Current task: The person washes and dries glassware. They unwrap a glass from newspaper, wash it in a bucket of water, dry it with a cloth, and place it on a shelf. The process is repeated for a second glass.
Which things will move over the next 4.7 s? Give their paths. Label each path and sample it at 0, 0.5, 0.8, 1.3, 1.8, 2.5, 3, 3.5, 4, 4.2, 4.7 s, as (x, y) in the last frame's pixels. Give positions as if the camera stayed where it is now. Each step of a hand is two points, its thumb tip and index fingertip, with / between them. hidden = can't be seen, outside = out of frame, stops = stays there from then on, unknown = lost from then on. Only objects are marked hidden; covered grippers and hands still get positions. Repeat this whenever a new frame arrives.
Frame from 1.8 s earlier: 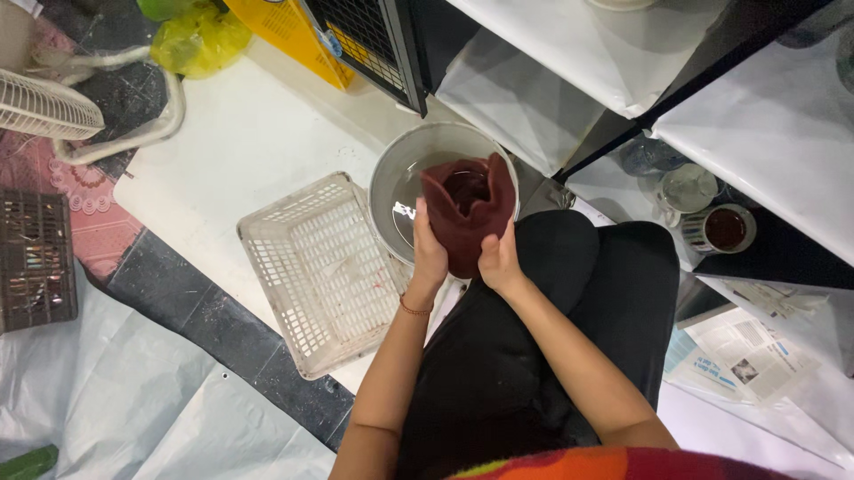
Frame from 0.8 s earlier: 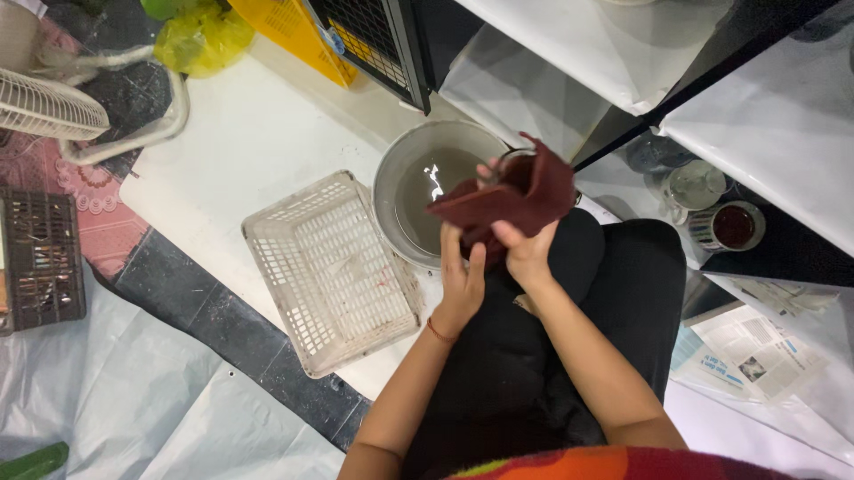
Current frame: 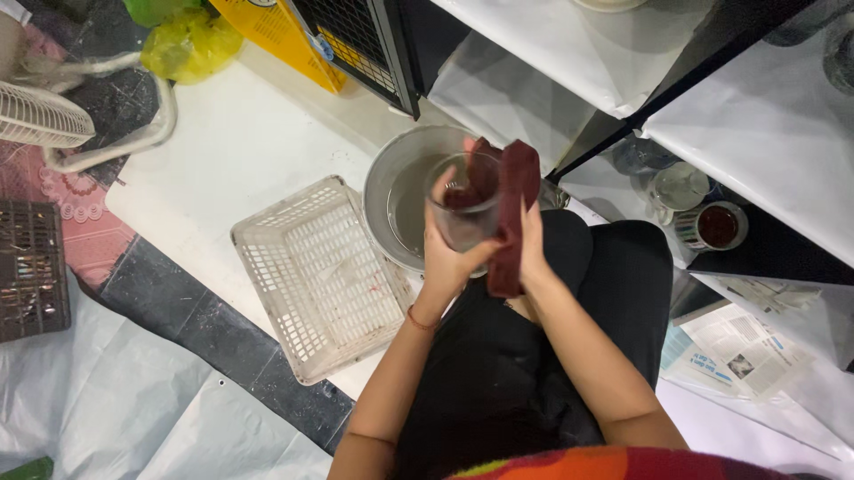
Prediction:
maroon cloth: (512, 213) (439, 254) (447, 237) (449, 220) (489, 287) (480, 266) (494, 259) (522, 233) (539, 228) (505, 281) (507, 255)
clear ribbed drinking glass: (464, 203) (428, 198) (431, 202) (434, 208) (451, 254) (453, 213) (487, 218) (460, 226) (456, 238) (459, 246) (458, 249)
left hand: (497, 245)/(452, 177) (410, 215)/(464, 181) (425, 204)/(454, 177) (450, 238)/(451, 212) (435, 274)/(477, 223) (435, 245)/(465, 193) (467, 232)/(473, 200) (486, 262)/(465, 209) (472, 275)/(444, 213) (467, 284)/(451, 219) (455, 277)/(461, 216)
right hand: (516, 188)/(497, 164) (439, 243)/(476, 189) (454, 158)/(454, 136) (433, 269)/(474, 201) (471, 294)/(447, 256) (444, 265)/(454, 222) (452, 247)/(472, 207) (484, 237)/(504, 206) (515, 262)/(524, 206) (468, 307)/(468, 233) (500, 252)/(482, 233)

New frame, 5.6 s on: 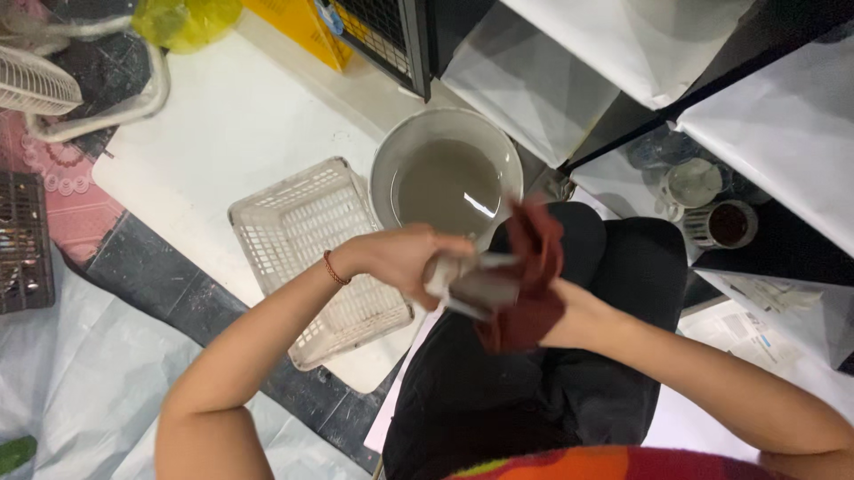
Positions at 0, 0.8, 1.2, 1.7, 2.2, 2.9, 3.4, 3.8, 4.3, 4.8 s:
maroon cloth: (524, 283) (516, 292) (582, 262) (541, 228) (509, 242) (540, 236) (506, 244) (497, 259) (489, 246) (487, 247)
clear ribbed drinking glass: (474, 284) (494, 277) (484, 245) (490, 253) (484, 246) (485, 240) (510, 245) (508, 259) (508, 240) (507, 247)
left hand: (430, 309)/(468, 272) (455, 306)/(476, 255) (474, 260)/(470, 213) (496, 257)/(480, 213) (483, 255)/(475, 212) (486, 252)/(470, 207) (494, 257)/(493, 211) (489, 280)/(496, 231) (482, 269)/(496, 218) (469, 256)/(482, 222)
right hand: (517, 270)/(485, 272) (516, 288)/(495, 284) (568, 303)/(559, 263) (568, 297)/(559, 282) (532, 284)/(533, 280) (591, 282)/(594, 234) (525, 263)/(473, 245) (506, 284)/(469, 258) (500, 267)/(469, 237) (516, 259)/(476, 247)

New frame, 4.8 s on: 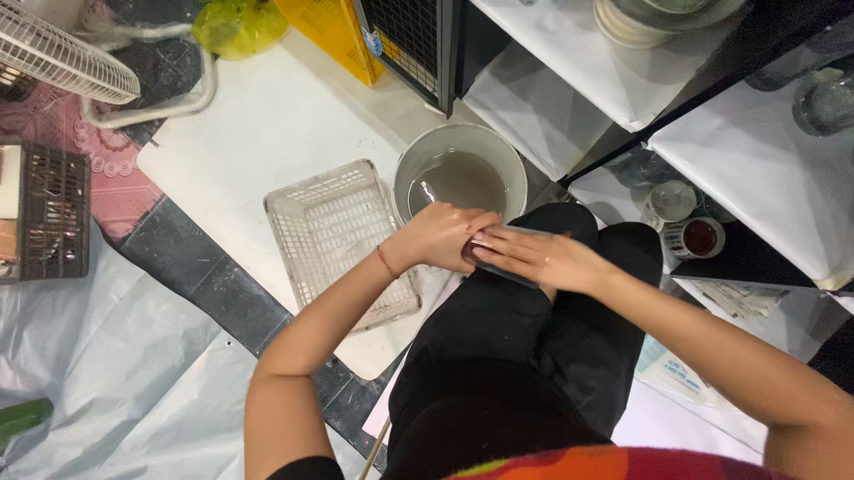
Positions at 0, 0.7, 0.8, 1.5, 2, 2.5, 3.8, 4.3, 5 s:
maroon cloth: (491, 251) (491, 223) (502, 228) (522, 243) (491, 253) (476, 254) (481, 251) (484, 252) (477, 254)
clear ribbed drinking glass: (510, 253) (495, 213) (503, 219) (524, 236) (505, 252) (492, 254) (481, 245) (484, 246) (490, 256)
left hand: (474, 259)/(488, 229) (481, 238)/(478, 195) (487, 244)/(486, 199) (501, 257)/(511, 213) (492, 262)/(498, 225) (463, 256)/(483, 222) (461, 262)/(467, 226) (464, 269)/(470, 228) (468, 261)/(477, 225)
right hand: (517, 265)/(482, 250) (557, 244)/(568, 234) (539, 271)/(550, 257) (517, 288)/(517, 278) (511, 275)/(489, 235) (490, 267)/(468, 243) (501, 298)/(517, 283) (515, 285)/(526, 278) (485, 273)/(470, 244)

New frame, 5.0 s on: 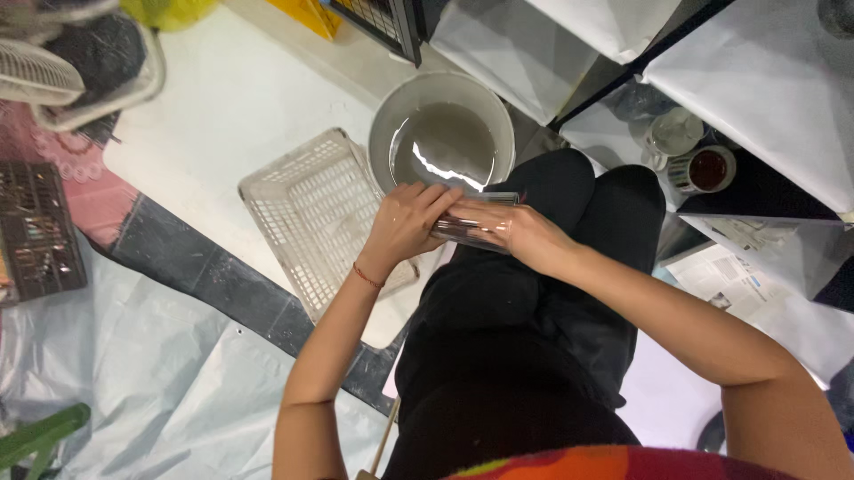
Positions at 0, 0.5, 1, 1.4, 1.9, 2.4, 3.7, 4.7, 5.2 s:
maroon cloth: (462, 221) (493, 197) (546, 186) (515, 213) (568, 182) (490, 221) (535, 205) (621, 283) outside
clear ribbed drinking glass: (476, 220) (433, 191) (434, 185) (455, 196) (459, 197) hidden (512, 190) (798, 204) outside
left hand: (455, 228)/(458, 189) (438, 211)/(417, 160) (456, 217)/(401, 170) (465, 207)/(428, 167) (463, 207)/(427, 168) (480, 203)/(447, 162) (477, 185)/(463, 159) (637, 244)/(632, 189) (832, 281)/outside
right hand: (473, 240)/(452, 212) (533, 203)/(538, 204) (642, 157)/(580, 127) (490, 230)/(492, 209) (566, 151)/(578, 142) (501, 221)/(474, 159) (578, 220)/(565, 210) (590, 286)/(658, 253) outside

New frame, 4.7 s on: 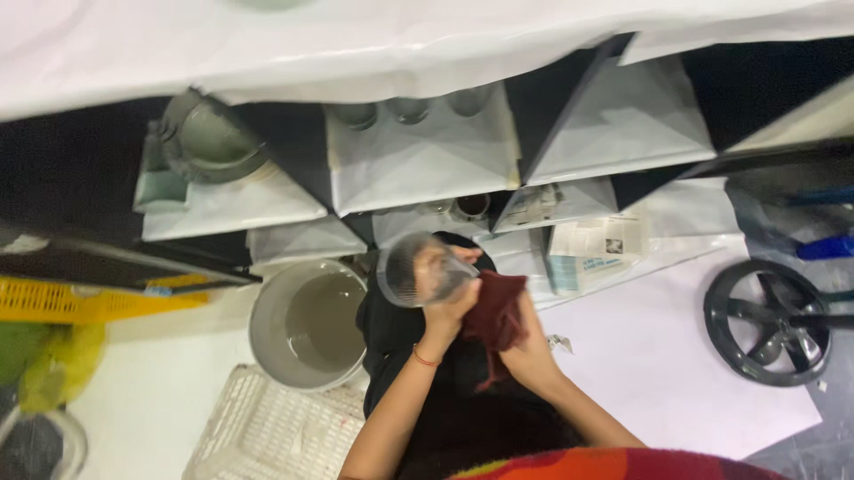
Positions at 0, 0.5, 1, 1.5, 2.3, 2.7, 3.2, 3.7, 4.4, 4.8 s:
maroon cloth: (495, 315) (648, 220) (649, 48) (648, 44) (454, 208) (421, 190) (425, 165) (467, 159) stops
clear ribbed drinking glass: (422, 271) (679, 137) (635, 26) (628, 22) (667, 80) (667, 80) (667, 80) hidden hidden hidden
clear ribbed drinking glass: (470, 99) (470, 99) (470, 99) (470, 99) (470, 99) (468, 101) (497, 210) (395, 290) (352, 291) (362, 300)
left hand: (480, 282)/(448, 249) (622, 213)/(617, 140) (620, 57)/(609, 10) (622, 59)/(614, 15) (446, 205)/(444, 178) (391, 185)/(408, 162) (437, 181)/(408, 138) (418, 334)/(377, 275) (383, 303)/(366, 300) (387, 316)/(368, 308)
right hand: (486, 328)/(510, 271) (625, 205)/(660, 178) (646, 19)/(682, 11) (649, 12)/(682, 11) (473, 161)/(474, 141) (452, 93)/(465, 76) (484, 245)/(500, 244) (421, 333)/(424, 316) (369, 290)/(370, 264) (371, 294)/(377, 272)

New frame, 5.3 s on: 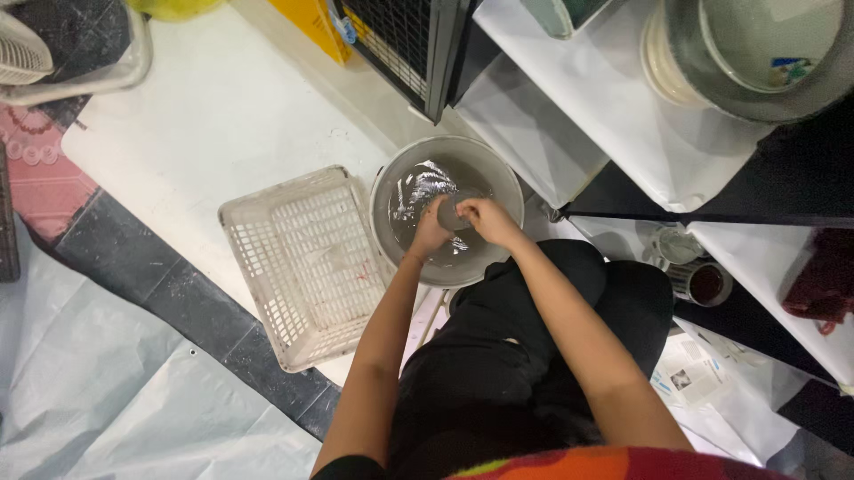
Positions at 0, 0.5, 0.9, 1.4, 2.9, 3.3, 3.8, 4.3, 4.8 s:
clear ribbed drinking glass: (454, 212) (433, 225) (432, 229) (440, 231) (456, 229) (453, 240) (442, 194) (437, 218) (433, 232)
left hand: (457, 233)/(451, 197) (426, 236)/(419, 210) (425, 237)/(417, 214) (425, 243)/(421, 214) (467, 242)/(461, 245) (460, 211)/(456, 222) (459, 215)/(434, 197) (458, 233)/(431, 214) (418, 211)/(440, 219)
right hand: (466, 213)/(458, 210) (420, 226)/(416, 228) (418, 237)/(416, 238) (429, 245)/(429, 242) (445, 197)/(452, 197) (463, 223)/(455, 215) (457, 197)/(454, 179) (414, 196)/(430, 210) (434, 201)/(440, 205)

